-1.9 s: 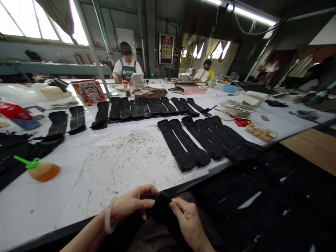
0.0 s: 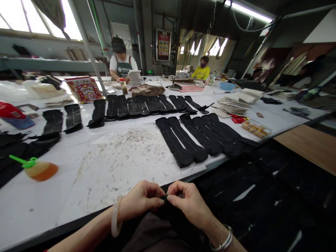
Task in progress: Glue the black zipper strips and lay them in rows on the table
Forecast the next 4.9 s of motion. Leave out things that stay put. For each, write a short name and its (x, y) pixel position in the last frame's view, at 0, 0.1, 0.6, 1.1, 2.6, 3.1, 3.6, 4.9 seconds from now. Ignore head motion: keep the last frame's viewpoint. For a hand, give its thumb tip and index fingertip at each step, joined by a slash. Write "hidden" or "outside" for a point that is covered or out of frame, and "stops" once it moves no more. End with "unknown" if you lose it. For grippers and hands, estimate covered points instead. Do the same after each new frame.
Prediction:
black zipper strip: (169, 213) (170, 214) (167, 215) (156, 204) (151, 204) (153, 207) (156, 210) (171, 208)
left hand: (163, 205)/(166, 202) (163, 205)/(165, 203) (158, 204)/(161, 204) (153, 200)/(159, 199) (152, 204)/(157, 193) (152, 201)/(152, 200) (158, 199)/(157, 199) (166, 199)/(170, 187)
right hand: (169, 197)/(169, 198) (169, 197)/(168, 198) (165, 201)/(166, 200) (163, 202)/(162, 198) (159, 200)/(157, 205) (155, 196)/(158, 206) (158, 191)/(161, 203) (171, 197)/(177, 207)

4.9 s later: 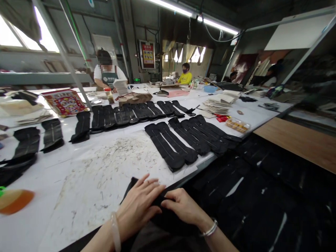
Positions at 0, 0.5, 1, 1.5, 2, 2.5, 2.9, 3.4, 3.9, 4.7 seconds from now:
black zipper strip: (164, 216) (151, 238) (166, 223) (166, 220) (166, 221) (164, 222) (161, 221) (159, 222) (148, 213) (141, 215)
right hand: (163, 204)/(170, 213) (169, 222)/(170, 221) (176, 203)/(174, 199) (173, 199)/(176, 202) (170, 204)/(168, 204) (172, 203)/(167, 209) (166, 199)/(166, 204) (158, 203)/(157, 204) (152, 199)/(152, 203) (150, 203)/(150, 209)

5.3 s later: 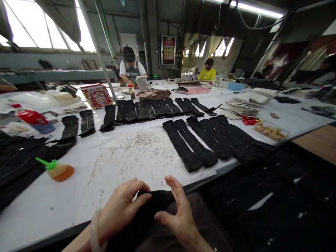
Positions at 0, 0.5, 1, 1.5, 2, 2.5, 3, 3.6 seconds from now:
black zipper strip: (150, 209) (152, 190) (168, 211) (167, 217) (169, 210) (167, 208) (170, 210) (176, 218)
left hand: (151, 194)/(151, 198) (136, 178)/(136, 158) (161, 193)/(159, 194) (168, 197)/(171, 200) (170, 198)/(171, 193) (173, 199)/(171, 196) (175, 201)/(174, 200) (173, 202)/(171, 202)
right hand: (156, 214)/(166, 182) (164, 198)/(175, 209) (182, 216)/(185, 226) (175, 201)/(177, 219) (177, 200)/(175, 207) (186, 210)/(174, 199) (183, 193)/(177, 196) (174, 199)/(174, 200)

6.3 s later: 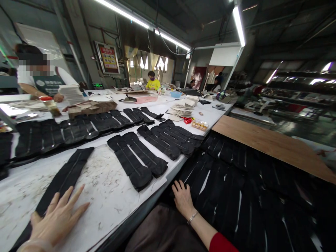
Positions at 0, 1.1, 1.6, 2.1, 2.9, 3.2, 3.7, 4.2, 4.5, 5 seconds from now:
black zipper strip: (186, 176) (195, 178) (164, 211) (134, 242) (145, 249) (144, 251) (145, 250) (147, 244) (145, 245) (146, 251)
left hand: (83, 201)/(81, 189) (192, 181)/(187, 179) (126, 240)/(138, 223) outside/(114, 246) (138, 248)/outside (138, 249)/outside (142, 236)/(141, 250) (143, 237)/(141, 246) (143, 236)/(146, 235) (141, 242)/(142, 243)
right hand: (176, 198)/(170, 186) (193, 189)/(189, 185) (193, 194)/(185, 189) (147, 229)/(144, 218) (150, 223)/(150, 226) (149, 224)/(151, 228) (146, 227)/(146, 226) (154, 228)/(145, 232) (152, 223)/(146, 234) (144, 231)/(142, 234)

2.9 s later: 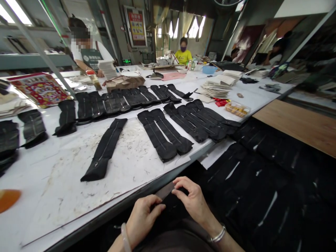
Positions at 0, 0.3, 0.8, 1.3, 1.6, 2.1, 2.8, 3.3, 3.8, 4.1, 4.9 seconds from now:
black zipper strip: (168, 206) (167, 208) (169, 208) (171, 204) (169, 205) (171, 209) (153, 197) (147, 195) (142, 196) (139, 196) (120, 198)
left hand: (163, 204)/(163, 211) (163, 205)/(161, 213) (168, 197)/(166, 206) (169, 198)/(166, 204) (169, 198)/(171, 198) (169, 202)/(168, 203) (146, 196)/(148, 192) (141, 196)/(146, 201) (135, 193)/(137, 197) (129, 192)/(130, 197) (94, 196)/(94, 207)
right hand: (174, 190)/(175, 192) (173, 191)/(175, 194) (172, 192)/(171, 191) (179, 195)/(172, 196) (178, 191)/(173, 198) (171, 195)/(169, 197) (159, 190)/(158, 193) (154, 189)/(153, 196) (148, 191)/(149, 189) (150, 189)/(149, 189) (125, 206)/(130, 190)

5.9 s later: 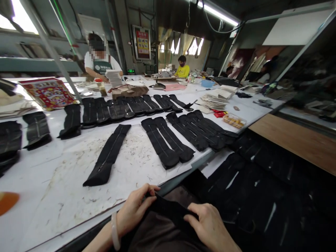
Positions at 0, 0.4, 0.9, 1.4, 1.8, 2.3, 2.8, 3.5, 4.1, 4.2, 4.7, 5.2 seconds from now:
black zipper strip: (171, 211) (165, 217) (159, 208) (154, 213) (156, 214) (159, 217) (166, 214) (162, 211) (153, 206) (152, 207) (154, 211) (152, 213)
left hand: (153, 195)/(153, 199) (155, 199)/(156, 202) (155, 199)/(155, 199) (157, 200)/(156, 202) (159, 205)/(159, 206) (160, 207)/(157, 210) (162, 204)/(162, 205) (160, 205)/(153, 206) (153, 197)/(150, 198) (153, 198)/(152, 199) (151, 205)/(153, 204) (150, 204)/(154, 202)
right hand: (188, 214)/(187, 221) (171, 207)/(166, 214) (166, 198)/(165, 209) (165, 208)/(155, 200) (167, 202)/(160, 203) (164, 205)/(166, 209) (164, 200)/(163, 203) (160, 196)/(161, 197) (159, 204)/(158, 209) (159, 202)/(159, 210) (160, 203)/(159, 211) (155, 203)/(157, 213)

